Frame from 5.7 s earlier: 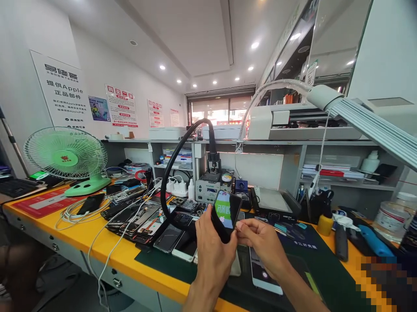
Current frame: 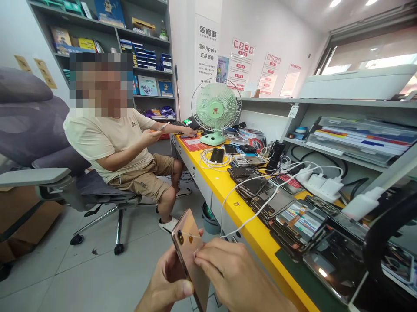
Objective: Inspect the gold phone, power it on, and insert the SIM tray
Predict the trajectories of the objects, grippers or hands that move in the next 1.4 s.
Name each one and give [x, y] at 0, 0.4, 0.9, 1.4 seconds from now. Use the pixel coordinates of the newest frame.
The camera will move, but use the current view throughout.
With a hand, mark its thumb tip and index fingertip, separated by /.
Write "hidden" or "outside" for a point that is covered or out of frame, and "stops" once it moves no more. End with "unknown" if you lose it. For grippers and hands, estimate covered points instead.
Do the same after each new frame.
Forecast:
right hand: [203, 257]/[193, 268] [202, 256]/[191, 263] [204, 257]/[196, 267] [206, 257]/[201, 263]

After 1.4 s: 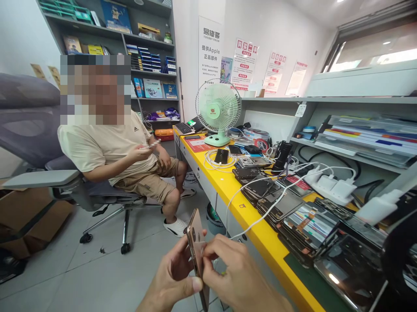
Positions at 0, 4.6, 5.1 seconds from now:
right hand: [212, 260]/[207, 266] [237, 205]/[242, 204] [236, 200]/[241, 201]

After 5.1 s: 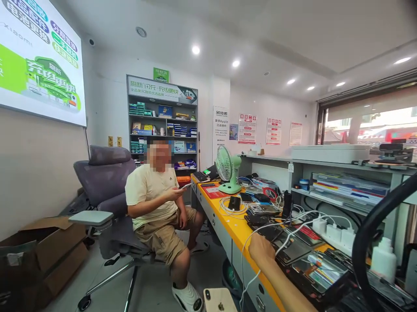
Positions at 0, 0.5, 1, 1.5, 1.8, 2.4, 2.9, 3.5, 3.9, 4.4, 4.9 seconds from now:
right hand: [248, 244]/[253, 245] [259, 265]/[258, 270] outside unknown

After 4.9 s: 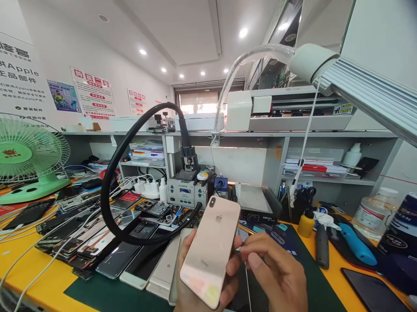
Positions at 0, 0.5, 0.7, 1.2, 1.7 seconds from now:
gold iPhone: [211, 250] [207, 258] [208, 261] [204, 254] [217, 234]
left hand: [200, 228]/[240, 239] [192, 237]/[237, 250] [192, 238]/[234, 246] [188, 235]/[225, 234] [226, 249]/[195, 216]
right hand: [253, 253]/[244, 261] [254, 241]/[254, 265] [251, 244]/[251, 267] [246, 246]/[247, 271] [231, 252]/[227, 271]

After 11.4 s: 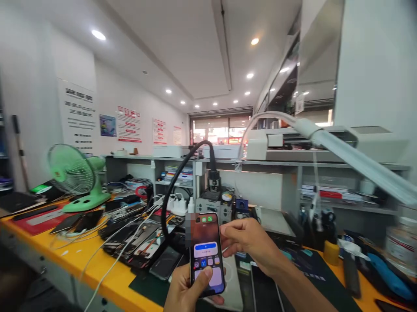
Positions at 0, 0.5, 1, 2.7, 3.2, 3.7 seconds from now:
gold iPhone: [207, 255] [111, 286] [51, 303] hidden [37, 224] [37, 224]
small SIM tray: [221, 227] [135, 244] [88, 254] hidden hidden [162, 265]
left hand: [215, 267]/[221, 278] [110, 295]/outside [51, 301]/[70, 311] unknown
right hand: [218, 228]/[215, 239] [130, 255]/[135, 257] [89, 252]/[92, 258] unknown

